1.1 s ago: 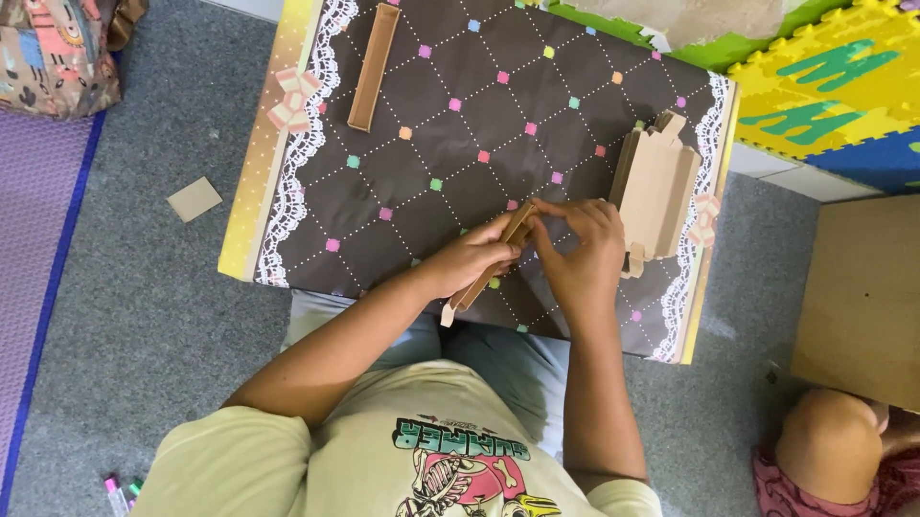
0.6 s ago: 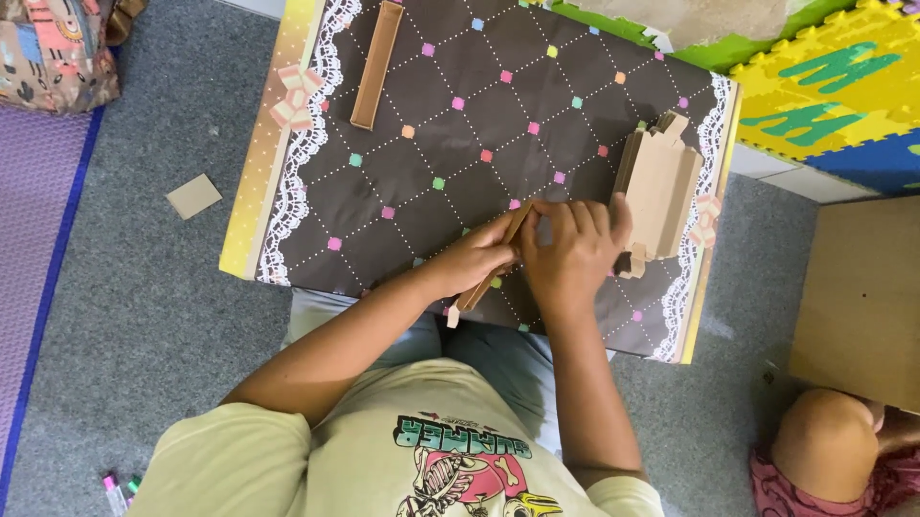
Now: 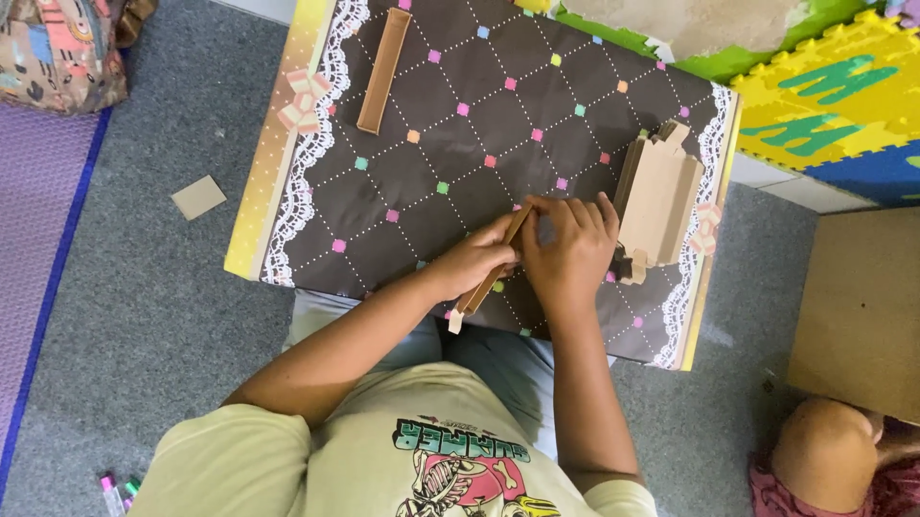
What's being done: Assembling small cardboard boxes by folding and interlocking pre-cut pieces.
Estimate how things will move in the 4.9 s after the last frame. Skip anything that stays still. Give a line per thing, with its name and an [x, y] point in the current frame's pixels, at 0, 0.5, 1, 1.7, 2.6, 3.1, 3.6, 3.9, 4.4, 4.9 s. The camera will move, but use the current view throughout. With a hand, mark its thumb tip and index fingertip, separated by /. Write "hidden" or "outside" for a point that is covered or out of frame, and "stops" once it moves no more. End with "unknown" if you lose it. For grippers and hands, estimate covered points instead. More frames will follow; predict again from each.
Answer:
narrow brown cardboard box: [496, 260] [518, 207] [515, 215] [490, 253] [483, 256] [482, 257] [492, 254] [495, 250] [497, 255] [511, 241]
left hand: [515, 258]/[537, 219] [438, 158]/[519, 175] [511, 197]/[529, 196] [502, 202]/[518, 229] [505, 235]/[529, 213] [508, 236]/[531, 215] [501, 224]/[523, 219] [511, 220]/[536, 207] [518, 227]/[537, 216] [522, 230]/[534, 210]
right hand: [536, 213]/[534, 209] [557, 224]/[558, 219] [513, 231]/[539, 226] [532, 206]/[528, 197] [522, 211]/[517, 207] [526, 214]/[521, 207] [523, 210]/[525, 194] [523, 211]/[530, 194] [532, 208]/[533, 208] [560, 206]/[559, 203]

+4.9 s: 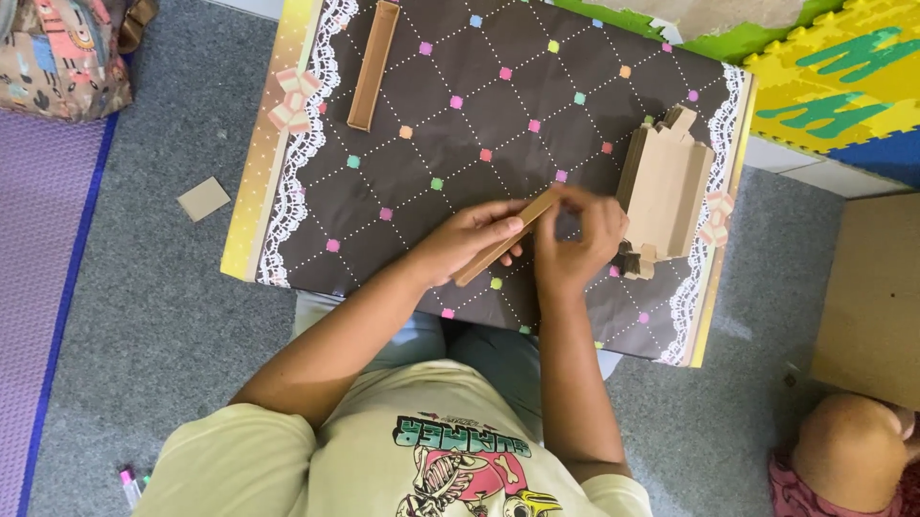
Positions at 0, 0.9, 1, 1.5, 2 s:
narrow brown cardboard box: [507, 237] [476, 177] [475, 178] [454, 187] [538, 131]
left hand: [518, 226]/[532, 204] [427, 124]/[459, 120] [430, 123]/[458, 120] [439, 117]/[472, 132] [510, 181]/[525, 187]
right hand: [557, 200]/[555, 197] [480, 222]/[506, 220] [478, 223]/[502, 221] [441, 254]/[452, 252] [497, 214]/[510, 211]

